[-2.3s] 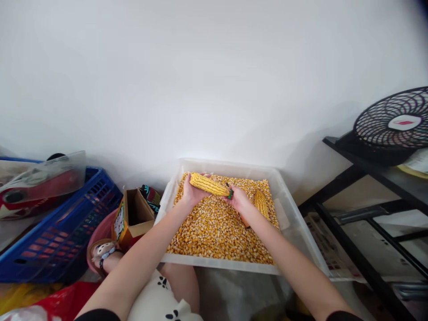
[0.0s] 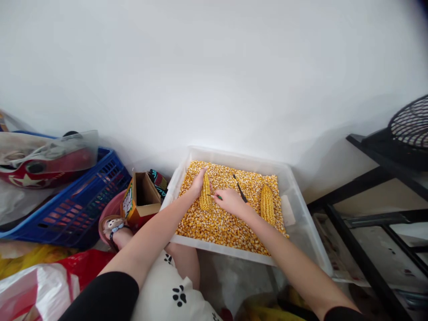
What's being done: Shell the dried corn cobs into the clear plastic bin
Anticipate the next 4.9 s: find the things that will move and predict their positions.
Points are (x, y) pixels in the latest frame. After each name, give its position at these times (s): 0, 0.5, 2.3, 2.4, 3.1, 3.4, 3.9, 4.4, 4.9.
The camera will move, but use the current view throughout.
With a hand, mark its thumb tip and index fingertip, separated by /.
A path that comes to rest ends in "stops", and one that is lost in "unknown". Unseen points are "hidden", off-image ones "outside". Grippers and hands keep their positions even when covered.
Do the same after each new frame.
dried yellow corn cob: (206, 192) (206, 191) (210, 195) (210, 195) (207, 193) (207, 193) (208, 195) (215, 199) (213, 197)
right hand: (214, 197)/(216, 200) (215, 199)/(218, 204) (218, 199)/(222, 205) (218, 199)/(222, 205) (216, 196)/(218, 201) (216, 197)/(218, 202) (217, 198)/(219, 204) (221, 206)/(228, 208) (219, 202)/(226, 207)

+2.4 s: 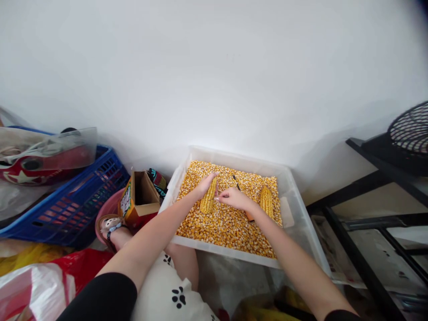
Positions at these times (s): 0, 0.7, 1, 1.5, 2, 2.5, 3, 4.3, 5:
left hand: (217, 173)/(218, 183) (212, 171)/(213, 179) (213, 171)/(212, 180) (216, 173)/(214, 182) (229, 184)/(222, 192) (224, 178)/(218, 187) (222, 176)/(218, 186) (215, 173)/(213, 182) (221, 175)/(218, 184)

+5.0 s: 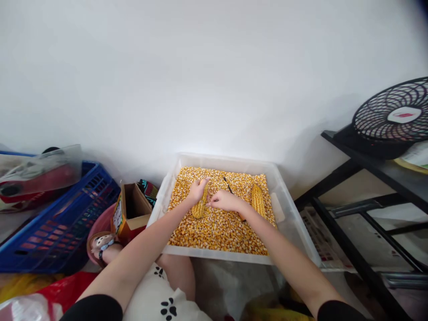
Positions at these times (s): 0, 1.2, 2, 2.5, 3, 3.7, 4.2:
left hand: (209, 179)/(208, 189) (204, 177)/(205, 186) (205, 178)/(203, 187) (208, 178)/(203, 187) (204, 177)/(203, 186) stops

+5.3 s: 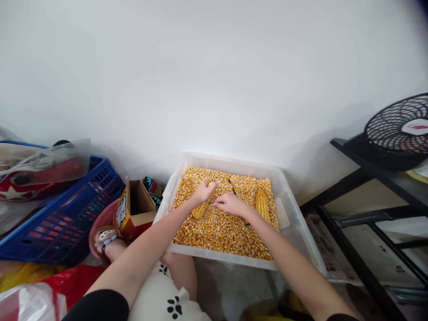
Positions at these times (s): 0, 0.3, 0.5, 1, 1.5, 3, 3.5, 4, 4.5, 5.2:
left hand: (218, 183)/(211, 191) (217, 182)/(211, 191) (217, 182)/(211, 191) (216, 181)/(211, 191) (211, 179)/(209, 188) (222, 192)/(216, 199) (221, 187)/(213, 195) (217, 183)/(213, 193) (214, 181)/(211, 190) (213, 181)/(209, 190)
right hand: (215, 206)/(217, 211) (216, 203)/(220, 210) (214, 203)/(217, 210) (216, 203)/(220, 210) (214, 199)/(216, 205) (217, 207)/(222, 213) (214, 205)/(216, 209) (217, 201)/(221, 208) (214, 198)/(214, 203) (214, 198)/(215, 208)

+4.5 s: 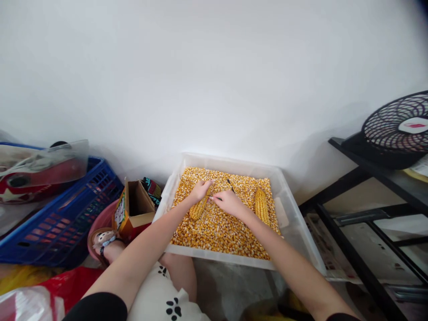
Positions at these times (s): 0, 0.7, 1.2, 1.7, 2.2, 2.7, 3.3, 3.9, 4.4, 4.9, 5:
left hand: (213, 181)/(210, 190) (212, 181)/(208, 191) (214, 182)/(208, 192) (219, 188)/(213, 197) (215, 183)/(211, 192) (215, 184)/(211, 193) (215, 184)/(212, 193) (217, 185)/(213, 196) (219, 187)/(214, 196) (220, 197)/(213, 201) (220, 194)/(213, 199)
right hand: (213, 199)/(212, 204) (213, 199)/(214, 209) (212, 200)/(213, 207) (216, 205)/(220, 211) (216, 197)/(217, 203) (215, 198)/(217, 205) (216, 199)/(218, 206) (215, 200)/(217, 205) (216, 201)/(223, 208) (216, 209)/(224, 214) (216, 206)/(223, 211)

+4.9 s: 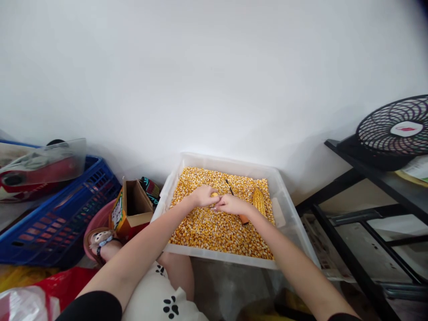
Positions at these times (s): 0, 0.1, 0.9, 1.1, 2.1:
left hand: (218, 197)/(212, 201) (218, 194)/(211, 199) (211, 179)/(211, 190) (210, 179)/(209, 190) (214, 183)/(211, 194)
right hand: (214, 208)/(223, 214) (214, 205)/(221, 211) (213, 195)/(215, 204) (212, 195)/(210, 203) (217, 196)/(220, 203)

